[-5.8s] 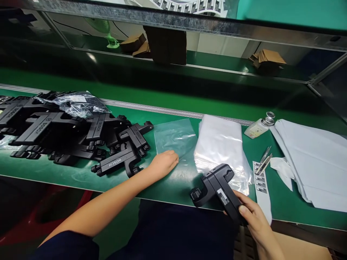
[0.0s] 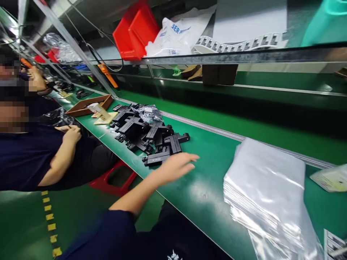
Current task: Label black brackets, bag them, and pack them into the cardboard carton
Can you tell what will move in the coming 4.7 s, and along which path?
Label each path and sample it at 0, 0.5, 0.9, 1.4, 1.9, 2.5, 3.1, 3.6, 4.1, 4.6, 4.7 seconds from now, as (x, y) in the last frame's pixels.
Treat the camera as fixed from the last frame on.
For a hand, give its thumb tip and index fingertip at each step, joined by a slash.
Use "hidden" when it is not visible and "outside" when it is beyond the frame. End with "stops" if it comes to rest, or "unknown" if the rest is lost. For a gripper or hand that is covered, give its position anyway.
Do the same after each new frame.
black plastic bracket: (158, 157) (162, 160) (200, 185) (221, 203) (221, 203) (227, 208) (223, 208) (219, 204) stops
left hand: (191, 168)/(197, 163) (159, 165)/(163, 157) unknown

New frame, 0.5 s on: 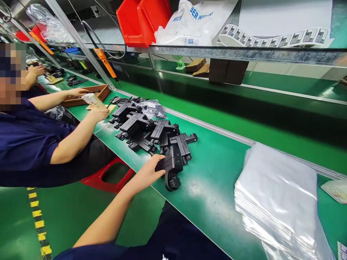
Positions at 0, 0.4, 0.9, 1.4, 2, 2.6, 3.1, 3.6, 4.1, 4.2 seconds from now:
black plastic bracket: (171, 165) (220, 198) (246, 221) (247, 221) (255, 228) (249, 227) (248, 224) (247, 223) stops

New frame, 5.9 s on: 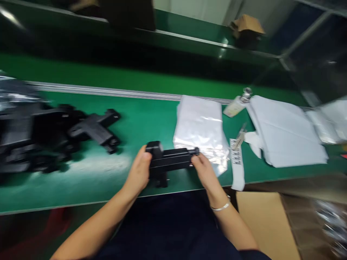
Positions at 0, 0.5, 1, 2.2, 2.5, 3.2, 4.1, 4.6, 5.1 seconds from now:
black plastic bracket: (167, 161) (174, 158) (171, 157) (185, 160) (183, 166) (187, 164) (165, 164) (146, 156) (148, 154)
left hand: (149, 151)/(156, 149) (151, 145)/(162, 146) (147, 147)/(159, 146) (180, 171)/(175, 135) (172, 154)/(175, 141) (166, 181)/(160, 142) (158, 153)/(164, 160) (148, 146)/(145, 136) unknown
right hand: (191, 157)/(187, 158) (198, 154)/(195, 156) (195, 154)/(193, 149) unknown

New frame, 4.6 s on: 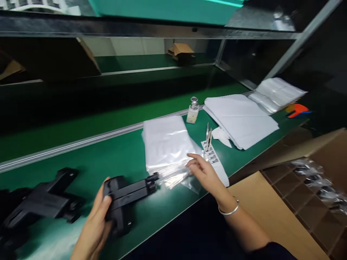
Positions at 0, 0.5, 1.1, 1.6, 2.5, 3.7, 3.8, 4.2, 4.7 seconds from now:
black plastic bracket: (125, 198) (124, 195) (122, 190) (122, 190) (141, 195) (135, 198) (136, 198) (134, 198) (138, 198)
white strip of labels: (215, 162) (216, 164) (220, 170) (219, 169) (216, 159) stops
small sticker label: hidden hidden (224, 170) (226, 171) (164, 181) (143, 198) (143, 198) (140, 200) (145, 196)
right hand: (191, 165)/(187, 159) (221, 174)/(226, 176) (230, 173)/(228, 170) (232, 172)/(232, 173) (167, 173)/(170, 178) (147, 189)/(151, 195) (147, 189)/(151, 195) (148, 190)/(151, 195) (152, 183)/(155, 190)

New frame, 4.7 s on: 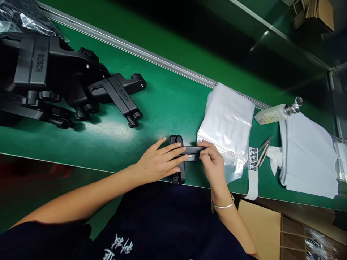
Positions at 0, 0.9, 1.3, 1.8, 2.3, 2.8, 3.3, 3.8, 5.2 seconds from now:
black plastic bracket: (184, 155) (183, 154) (182, 158) (243, 174) (259, 182) (247, 177) (243, 172) (221, 168) (201, 143)
small sticker label: (191, 157) (187, 156) (184, 162) (242, 182) (257, 188) (246, 184) (242, 179) (223, 177) hidden
clear plastic bag: hidden hidden hidden (242, 129) (231, 131) (254, 89) (169, 133) (170, 119) (191, 136)
left hand: (180, 166)/(187, 158) (174, 166)/(182, 159) (171, 151)/(170, 134) (229, 153)/(234, 144) (222, 131)/(219, 135) (228, 92)/(229, 91) (182, 171)/(191, 154) (175, 139)/(175, 142) (209, 197)/(224, 197)
right hand: (202, 152)/(202, 160) (205, 150)/(203, 154) (190, 169)/(192, 154) (255, 195)/(244, 178) (268, 200)/(256, 184) (259, 197)/(247, 179) (253, 190)/(244, 175) (234, 188)/(225, 171) (206, 158)/(211, 140)

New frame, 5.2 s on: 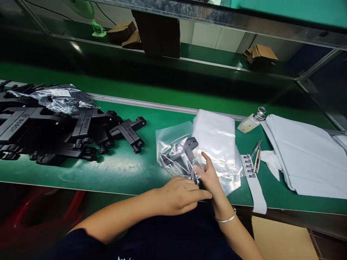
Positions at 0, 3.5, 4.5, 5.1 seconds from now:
black plastic bracket: (128, 131) hidden (140, 137) (184, 183)

